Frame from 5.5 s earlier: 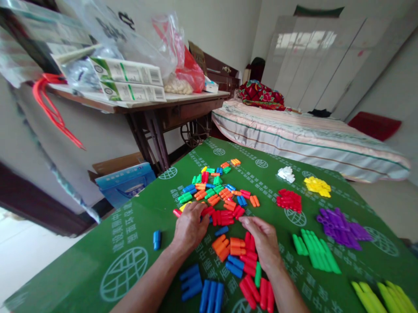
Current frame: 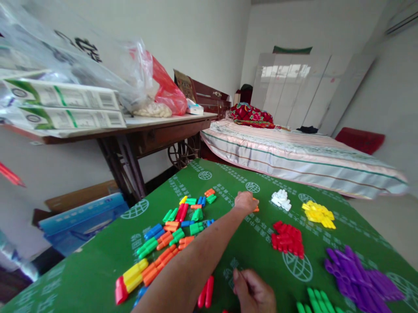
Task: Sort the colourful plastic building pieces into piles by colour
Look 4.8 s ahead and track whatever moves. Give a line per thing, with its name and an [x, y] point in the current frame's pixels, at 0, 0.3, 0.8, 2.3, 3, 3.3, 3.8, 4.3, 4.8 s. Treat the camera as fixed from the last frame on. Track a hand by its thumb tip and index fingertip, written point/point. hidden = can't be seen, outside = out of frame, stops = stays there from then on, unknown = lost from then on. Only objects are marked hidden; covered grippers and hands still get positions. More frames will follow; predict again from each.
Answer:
thin orange piece: [196, 207] [196, 207] hidden hidden hidden [226, 204] hidden hidden hidden
handful of orange blocks: hidden hidden hidden hidden hidden hidden hidden [187, 251] [199, 253]
left hand: [257, 201]/[252, 201] [233, 191]/[229, 189] [220, 189]/[216, 184] [203, 204]/[204, 208] [202, 209]/[199, 203] [222, 207]/[221, 205] [252, 217]/[251, 213] [167, 236]/[167, 241] [196, 259]/[200, 251]

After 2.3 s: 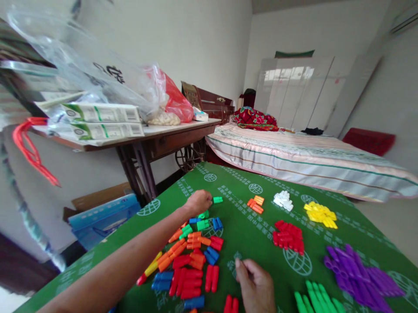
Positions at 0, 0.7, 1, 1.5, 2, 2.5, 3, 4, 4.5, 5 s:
handful of orange blocks: hidden hidden hidden hidden [195, 244] [205, 246] [197, 243] [206, 234] [261, 215] [254, 214]
left hand: [208, 203]/[210, 206] [208, 208]/[205, 202] [226, 205]/[225, 204] [254, 215]/[254, 211] [178, 230]/[178, 235] [203, 250]/[206, 244] [190, 245]/[195, 241] [207, 239]/[211, 235] [256, 222]/[258, 216] [223, 218]/[224, 215]

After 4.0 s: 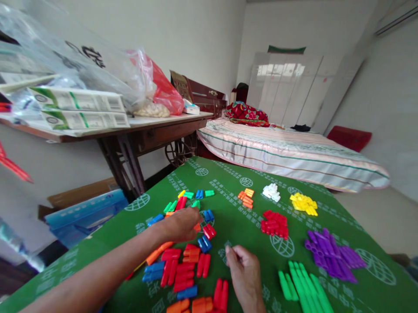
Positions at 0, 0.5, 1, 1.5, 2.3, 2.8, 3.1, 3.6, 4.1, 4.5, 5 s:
handful of orange blocks: [197, 227] [251, 207] [244, 208] stops
short orange block: [171, 218] [171, 218] hidden hidden [236, 201] stops
long red block: [181, 203] [181, 203] [181, 203] [181, 203] [181, 203] [181, 203] [181, 203] [190, 195] [274, 238] [270, 237] [266, 238]
left hand: [198, 231]/[202, 227] [246, 214]/[248, 208] [214, 211]/[215, 208] [177, 223]/[180, 217] [233, 202]/[233, 200] [226, 203]/[226, 201] [186, 201]/[185, 198] [191, 200]/[186, 201] [269, 245]/[266, 239] [260, 232]/[260, 229] [260, 245]/[256, 237]

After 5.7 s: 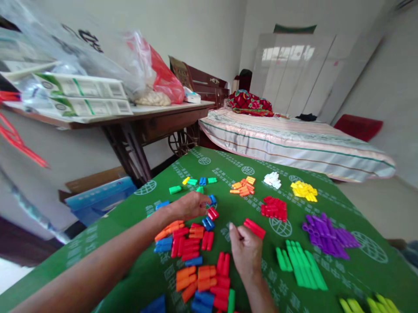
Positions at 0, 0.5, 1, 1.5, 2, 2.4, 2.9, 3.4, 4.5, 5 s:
short red block: [213, 213] [213, 213] [213, 213] [213, 213] [213, 213] [213, 213] [213, 213] [213, 213] [237, 231] [232, 231]
red two-peg block: [208, 240] [208, 240] [208, 240] [208, 240] [208, 240] [208, 240] [212, 242] [243, 244] stops
left hand: [206, 214]/[206, 214] [159, 245]/[156, 250] [153, 286]/[155, 293] [145, 310]/[151, 312] [167, 256]/[171, 252] [175, 239]/[176, 244] [208, 244]/[206, 249] [233, 245]/[237, 240] [233, 233]/[235, 230] [204, 265]/[207, 256]
right hand: [232, 228]/[236, 247] [246, 227]/[246, 228] [244, 230]/[244, 231] [241, 232]/[243, 232] [241, 233]/[243, 233] [240, 232]/[242, 232] [253, 224]/[254, 222] [250, 225]/[250, 223] [260, 218]/[254, 220] [253, 221]/[253, 221]

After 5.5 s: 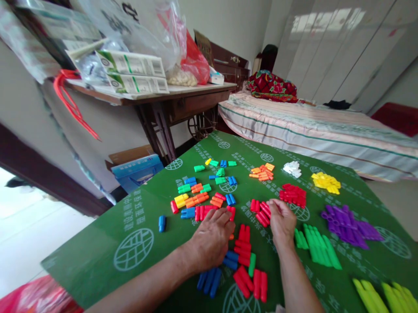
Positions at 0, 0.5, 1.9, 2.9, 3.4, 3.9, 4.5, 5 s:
bunch of red blocks: [244, 238] [247, 227] stops
left hand: [228, 245]/[237, 233] [247, 254]/[251, 240] unknown
right hand: [269, 201]/[268, 200] [269, 200]/[268, 199] [263, 208]/[262, 206] outside [296, 288]/[294, 281] [290, 293]/[290, 287] [287, 295]/[291, 288] [287, 295]/[290, 287]

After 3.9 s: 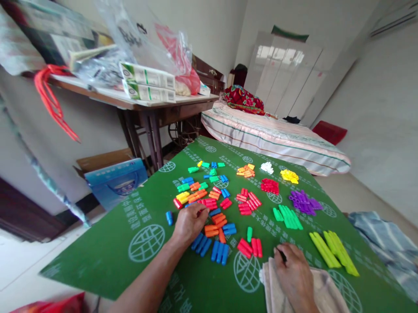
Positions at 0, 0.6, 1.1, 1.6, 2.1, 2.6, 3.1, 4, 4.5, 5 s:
wide red block: [210, 204] [211, 206] [214, 205] [221, 202] [232, 209] [257, 214] stops
small red block: [202, 203] hidden hidden hidden hidden [201, 206] [204, 208] [251, 206] [250, 207] [247, 210]
left hand: [208, 209]/[207, 217] [206, 210]/[209, 200] [212, 210]/[213, 206] [220, 209]/[218, 201] [221, 216]/[220, 204] [200, 211]/[201, 203] [203, 212]/[206, 208] [199, 204]/[200, 201] [174, 197]/[175, 193] [168, 195]/[168, 192]
right hand: [276, 250]/[276, 249] [275, 252]/[276, 250] [275, 251]/[275, 249] [268, 241]/[267, 237] [234, 209]/[233, 203] [261, 215]/[255, 208] [260, 209]/[258, 206] [253, 205]/[252, 205] [247, 206]/[245, 202] [243, 210]/[243, 205]

